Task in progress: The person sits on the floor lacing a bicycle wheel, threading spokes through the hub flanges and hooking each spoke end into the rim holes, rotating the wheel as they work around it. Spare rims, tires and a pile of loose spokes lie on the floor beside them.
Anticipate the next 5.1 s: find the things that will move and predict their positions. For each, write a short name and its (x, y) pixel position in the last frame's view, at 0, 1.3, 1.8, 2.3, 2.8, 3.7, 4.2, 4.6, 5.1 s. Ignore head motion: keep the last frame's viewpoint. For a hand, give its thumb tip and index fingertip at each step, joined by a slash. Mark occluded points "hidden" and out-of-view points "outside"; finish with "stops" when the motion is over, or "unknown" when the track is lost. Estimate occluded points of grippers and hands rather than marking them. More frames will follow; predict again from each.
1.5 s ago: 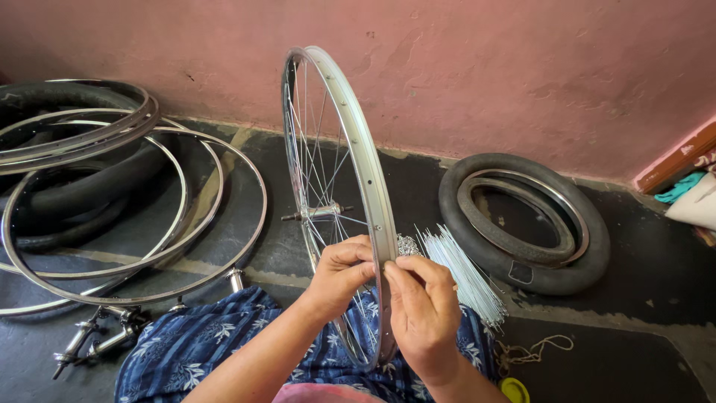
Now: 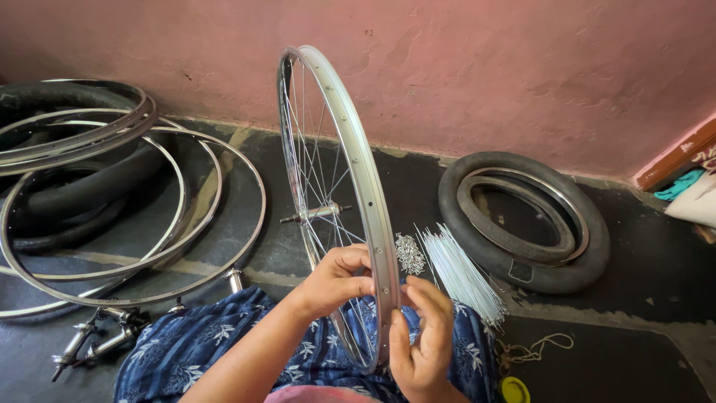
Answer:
left hand: (376, 288)/(384, 280) (384, 288)/(380, 282) (384, 282)/(393, 287) (380, 281)/(388, 285) (375, 281)/(383, 285) (369, 298)/(382, 299) (364, 256)/(361, 252) (363, 252)/(369, 254) (365, 256)/(367, 253)
right hand: (397, 314)/(413, 287) (391, 285)/(393, 280) (399, 310)/(406, 294) (367, 346)/(399, 322) (363, 348)/(388, 334) (360, 350)/(378, 337) (359, 350)/(374, 338) (357, 351)/(369, 342) (356, 351)/(369, 342)

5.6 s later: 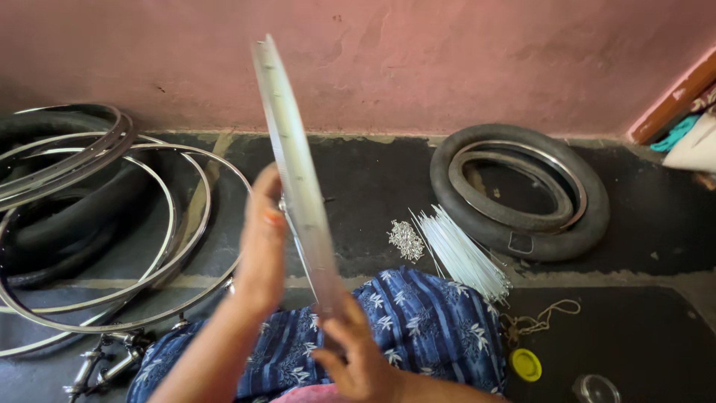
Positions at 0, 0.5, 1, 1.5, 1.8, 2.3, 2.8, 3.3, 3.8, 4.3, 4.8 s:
silver spoked bicycle wheel: (300, 201) (266, 191) (287, 186) (290, 189) (282, 186) (288, 187) (287, 189) (285, 184) (282, 202) (302, 190) (300, 176)
left hand: (283, 212)/(284, 168) (204, 97)/(174, 51) (247, 84)/(231, 44) (249, 95)/(237, 58) (249, 89)/(239, 54) (242, 104)/(236, 62) (213, 128)/(221, 105) (235, 238)/(207, 194) (232, 241)/(249, 222) (222, 275)/(220, 256) (224, 278)/(223, 251)
right hand: (315, 351)/(329, 319) (318, 292)/(306, 274) (308, 260)/(297, 245) (288, 238)/(271, 226) (294, 172)/(284, 126) (283, 154)/(293, 162) (294, 152)/(287, 146) (285, 180)/(281, 174) (284, 226)/(277, 213) (398, 247)/(397, 247) (387, 239)/(385, 240)

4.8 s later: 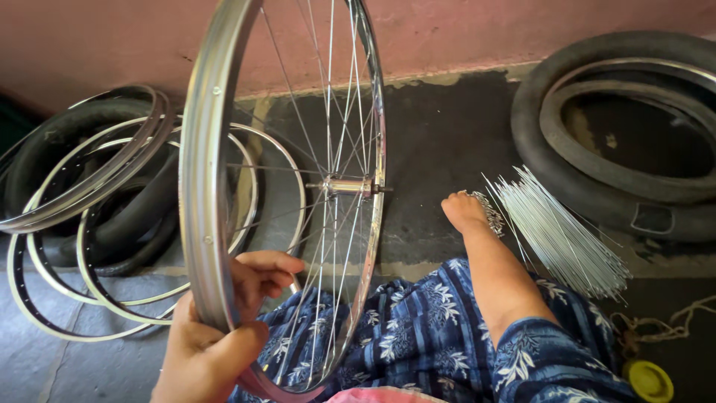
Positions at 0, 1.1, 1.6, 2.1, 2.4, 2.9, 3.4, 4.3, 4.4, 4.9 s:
silver spoked bicycle wheel: (336, 185) (352, 221) (367, 215) (362, 223) (363, 225) (356, 239) (356, 237) (352, 234) stops
small silver spoke nipple: hidden hidden hidden (527, 330) (483, 323) (461, 323) (456, 323) (448, 326) (451, 324) (451, 320)
left hand: (256, 333)/(251, 304) (413, 295)/(431, 282) (434, 299)/(443, 299) (442, 294)/(447, 292) (445, 292)/(452, 288) (443, 297)/(450, 290) (441, 296)/(449, 290) (434, 305)/(441, 291) (439, 305)/(444, 293) (435, 319)/(452, 307)
right hand: (453, 205)/(451, 206) outside/(425, 399) outside/(434, 393) (534, 356)/(527, 342) (495, 337)/(496, 331) (462, 329)/(464, 330) (454, 329)/(458, 330) (454, 353)/(444, 341) (458, 349)/(448, 339) (466, 373)/(507, 348)

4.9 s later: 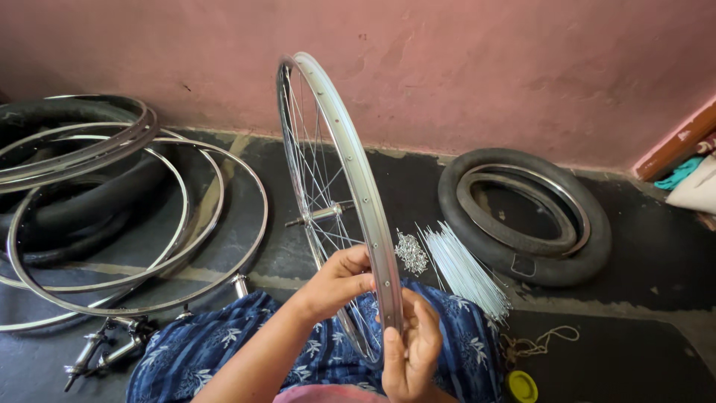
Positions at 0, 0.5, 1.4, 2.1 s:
left hand: (376, 280)/(389, 276) (379, 282)/(388, 280) (381, 282)/(389, 282) (355, 236)/(363, 222)
right hand: (393, 330)/(423, 300) (394, 336)/(419, 310) (393, 338)/(417, 314) (397, 297)/(426, 260)

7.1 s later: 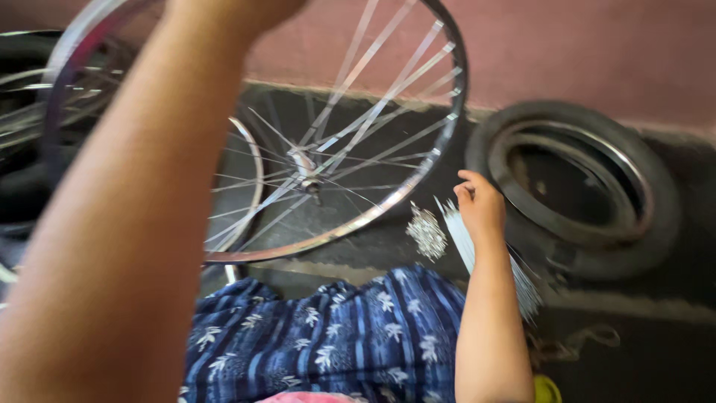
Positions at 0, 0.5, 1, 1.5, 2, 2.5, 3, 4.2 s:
silver spoked bicycle wheel: hidden hidden hidden (296, 165) (301, 167) (302, 167) (306, 168) (311, 167)
thin metal spoke: hidden hidden hidden (515, 166) (388, 230) (384, 248) (352, 217) hidden
right hand: (457, 189)/(459, 174) (454, 261)/(470, 250) (459, 253)/(466, 245) (493, 186)/(497, 177) (387, 274)/(378, 260) (386, 263)/(384, 256) (350, 237)/(352, 227) (456, 180)/(467, 162)

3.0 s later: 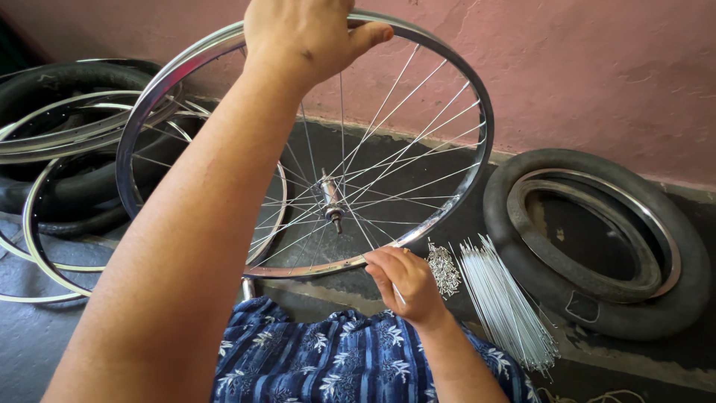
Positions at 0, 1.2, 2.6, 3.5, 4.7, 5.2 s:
silver spoked bicycle wheel: (331, 195) (336, 195) (316, 189) (329, 190) (357, 191) (356, 191)
thin metal spoke: hidden hidden hidden (509, 221) (379, 250) (367, 256)
left hand: (391, 36)/(341, 24) (405, 45)/(363, 28) (281, 50)/(272, 9) (323, 80)/(320, 11) (387, 93)/(375, 42) (386, 91)/(378, 38)
right hand: (366, 264)/(369, 255) (473, 219)/(485, 203) (489, 283)/(491, 285) (508, 224)/(511, 211) (367, 235)/(370, 221) (356, 234)/(361, 221)

